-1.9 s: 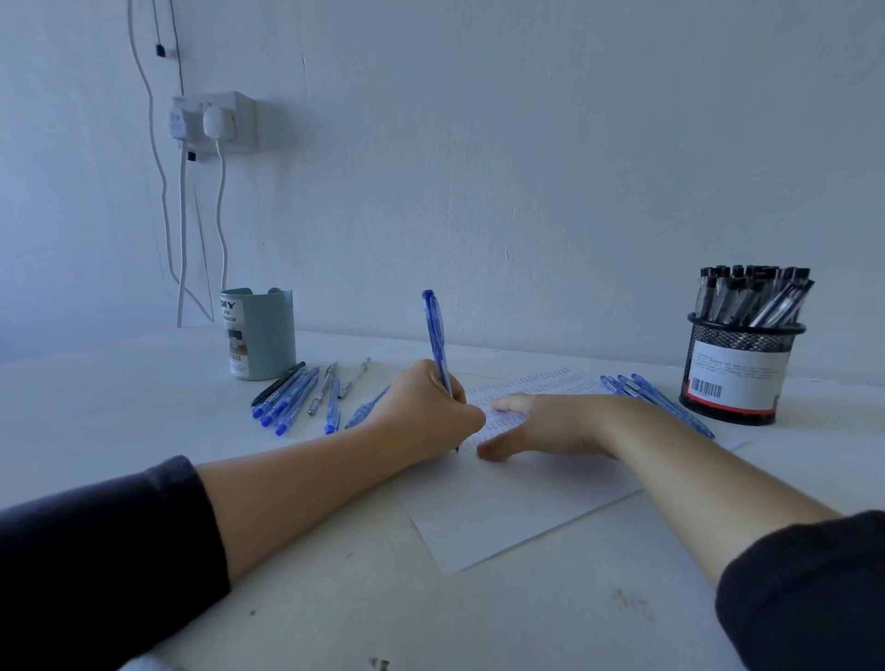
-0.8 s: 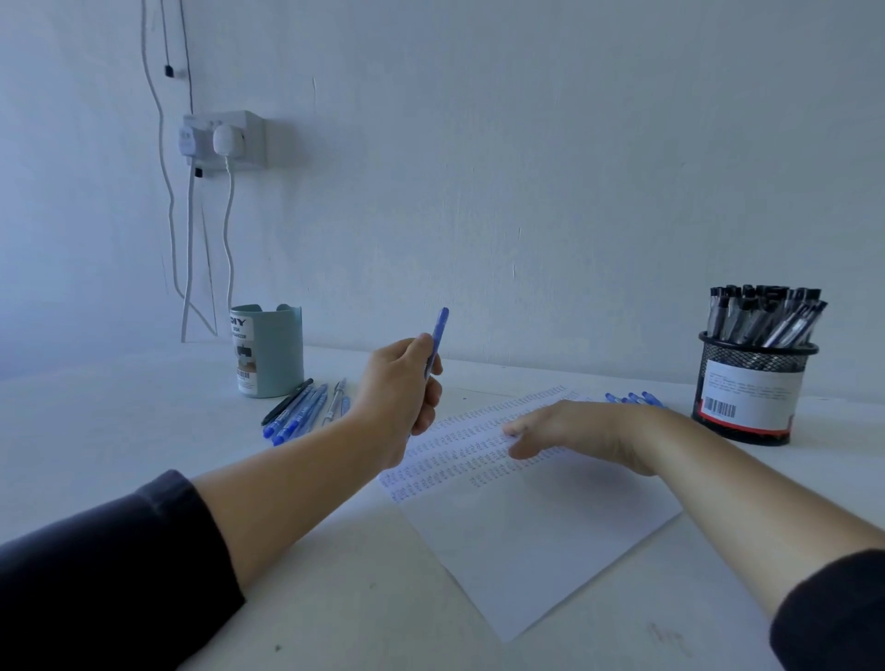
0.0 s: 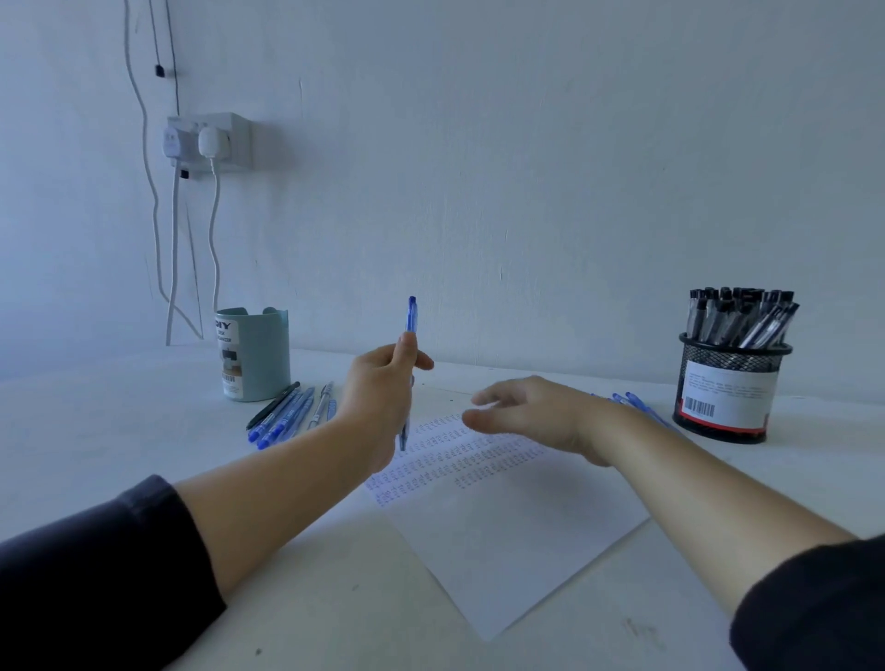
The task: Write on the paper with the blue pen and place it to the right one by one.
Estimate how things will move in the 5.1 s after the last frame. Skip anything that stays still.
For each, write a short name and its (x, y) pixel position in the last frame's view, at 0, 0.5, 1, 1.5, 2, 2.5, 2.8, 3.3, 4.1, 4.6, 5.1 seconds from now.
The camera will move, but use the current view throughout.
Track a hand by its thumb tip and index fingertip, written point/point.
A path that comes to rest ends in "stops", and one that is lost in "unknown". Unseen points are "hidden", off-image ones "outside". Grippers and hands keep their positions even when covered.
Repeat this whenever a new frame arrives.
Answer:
blue ballpoint pen: (408, 371) (532, 374) hidden hidden hidden hidden hidden hidden hidden hidden hidden
blue ballpoint pen: hidden hidden (369, 405) (383, 362) (381, 382) (409, 372) (404, 373) (428, 391) (432, 393) stops
white sheet of paper with writing: (501, 506) (501, 506) (501, 506) (501, 506) (508, 496) (504, 486) (514, 483) stops
left hand: (405, 327)/(432, 366) (419, 365)/(421, 380) (354, 405)/(364, 415) (435, 372)/(405, 376) (455, 402)/(411, 400) (440, 326)/(450, 345) (459, 401)/(451, 409) (462, 431)/(460, 436) (458, 432)/(454, 440) stops
right hand: (455, 419)/(466, 402) (541, 374)/(540, 388) (695, 411)/(685, 402) (565, 413)/(581, 381) (486, 509)/(466, 416) (484, 499)/(476, 427) (492, 495)/(487, 429) stops

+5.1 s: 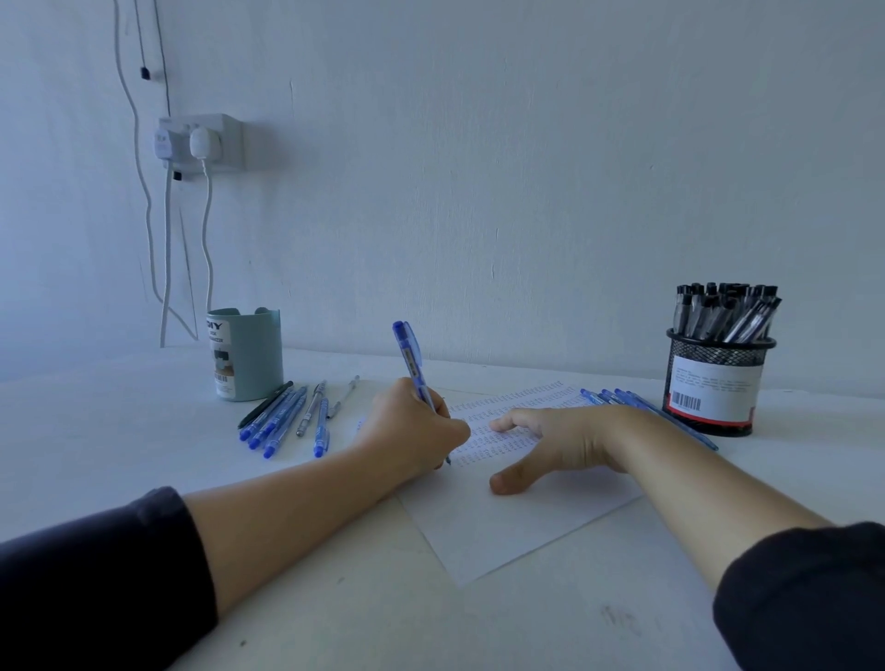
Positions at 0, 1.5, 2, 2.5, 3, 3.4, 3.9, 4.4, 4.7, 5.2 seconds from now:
blue ballpoint pen: (423, 390) (381, 369) (382, 377) (386, 370) (404, 382) (443, 380) hidden hidden hidden hidden
left hand: (452, 430)/(445, 439) (429, 378)/(429, 396) (377, 350)/(395, 354) (378, 363)/(401, 370) (396, 357)/(418, 372) (424, 361)/(435, 373) (339, 412)/(346, 411) (322, 385)/(335, 393) (332, 404)/(328, 399) (326, 393)/(347, 389)
right hand: (483, 488)/(482, 422) (483, 487)/(482, 424) (485, 489)/(480, 426) (483, 494)/(476, 430) (476, 478)/(476, 429) (456, 400)/(462, 408) (631, 396)/(624, 391) (507, 433)/(511, 402) (474, 481)/(462, 433) (476, 484)/(464, 435)

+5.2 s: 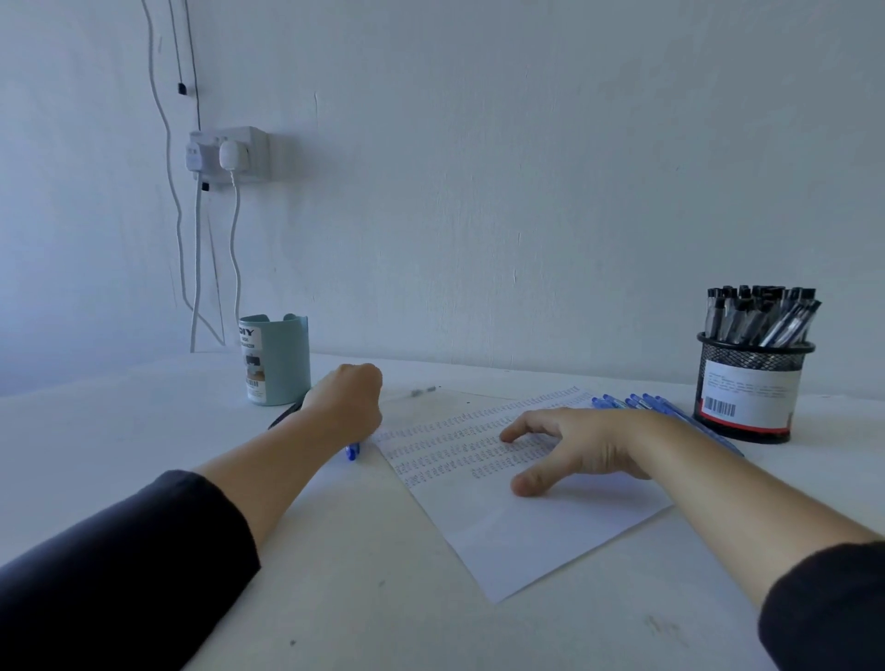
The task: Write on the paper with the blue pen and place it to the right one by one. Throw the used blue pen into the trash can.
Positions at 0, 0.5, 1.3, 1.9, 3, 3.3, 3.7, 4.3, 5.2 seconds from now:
white pen with grey tip: (383, 401) (438, 378) (446, 392) (448, 393) (410, 379) (428, 372) outside hidden hidden
left hand: (354, 398)/(374, 393) (474, 411)/(477, 421) (453, 432)/(462, 439) (457, 431)/(462, 437) (438, 395)/(447, 409) (444, 373)/(454, 369) outside unknown
right hand: (507, 490)/(492, 440) (502, 487)/(491, 436) (502, 488)/(491, 439) (504, 486)/(491, 438) (514, 412)/(512, 414) (590, 393)/(585, 403) outside unknown

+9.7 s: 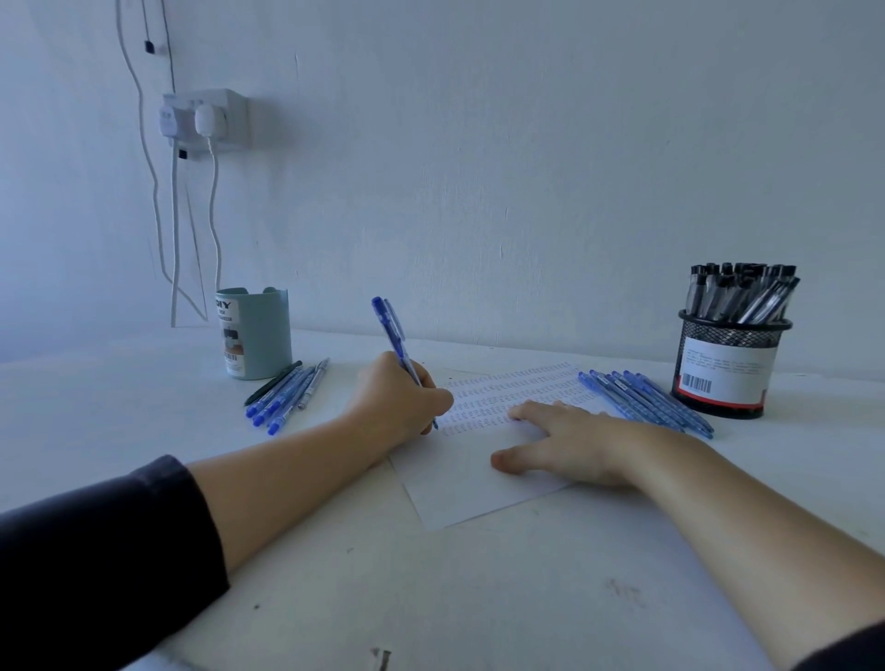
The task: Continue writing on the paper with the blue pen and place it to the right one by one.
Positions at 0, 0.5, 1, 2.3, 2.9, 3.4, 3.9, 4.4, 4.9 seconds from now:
blue ballpoint pen: (405, 362) (406, 362) (409, 362) (412, 363) (362, 313) (410, 370) (411, 365) (476, 354) hidden
left hand: (438, 400)/(437, 411) (437, 401)/(435, 409) (439, 402)/(435, 408) (441, 406)/(436, 413) (388, 321)/(397, 329) (411, 340)/(428, 352) (410, 330)/(430, 353) (448, 343)/(456, 351) (425, 368)/(441, 373)
right hand: (486, 457)/(499, 407) (486, 458)/(499, 404) (487, 457)/(499, 406) (486, 458)/(499, 406) (484, 457)/(498, 407) (486, 439)/(488, 421) (483, 421)/(489, 421) (519, 368)/(511, 371) (679, 400)/(665, 392)

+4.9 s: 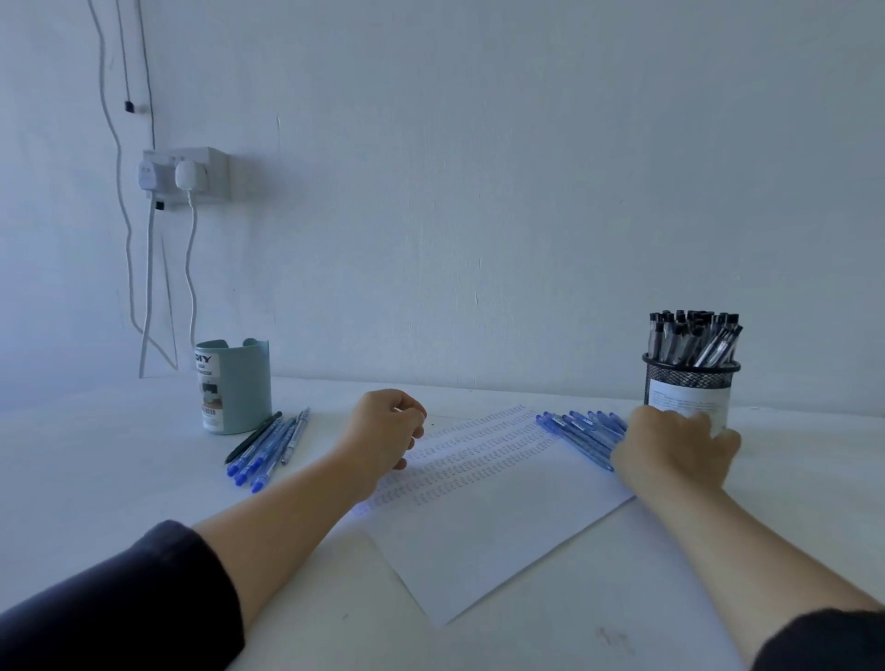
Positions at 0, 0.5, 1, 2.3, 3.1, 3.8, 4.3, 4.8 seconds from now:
clear pen with dark ink: (295, 436) hidden hidden (427, 396) (394, 389) (408, 409) (431, 415) (435, 424)
clear pen cap: hidden hidden hidden (469, 435) (510, 417) (505, 422) (494, 439) (485, 452)
left hand: (410, 418)/(426, 422) (293, 413)/(294, 420) (292, 426)/(299, 425) (446, 394)/(451, 414) (391, 382)/(409, 389) (390, 395)/(408, 407) (407, 398)/(435, 392) (386, 451)/(416, 446)
right hand: (649, 441)/(636, 433) (480, 476)/(488, 450) (485, 477)/(494, 449) (464, 436)/(495, 460) (508, 408)/(511, 416) (498, 412)/(504, 419) (480, 426)/(491, 435) (475, 446)/(479, 449)

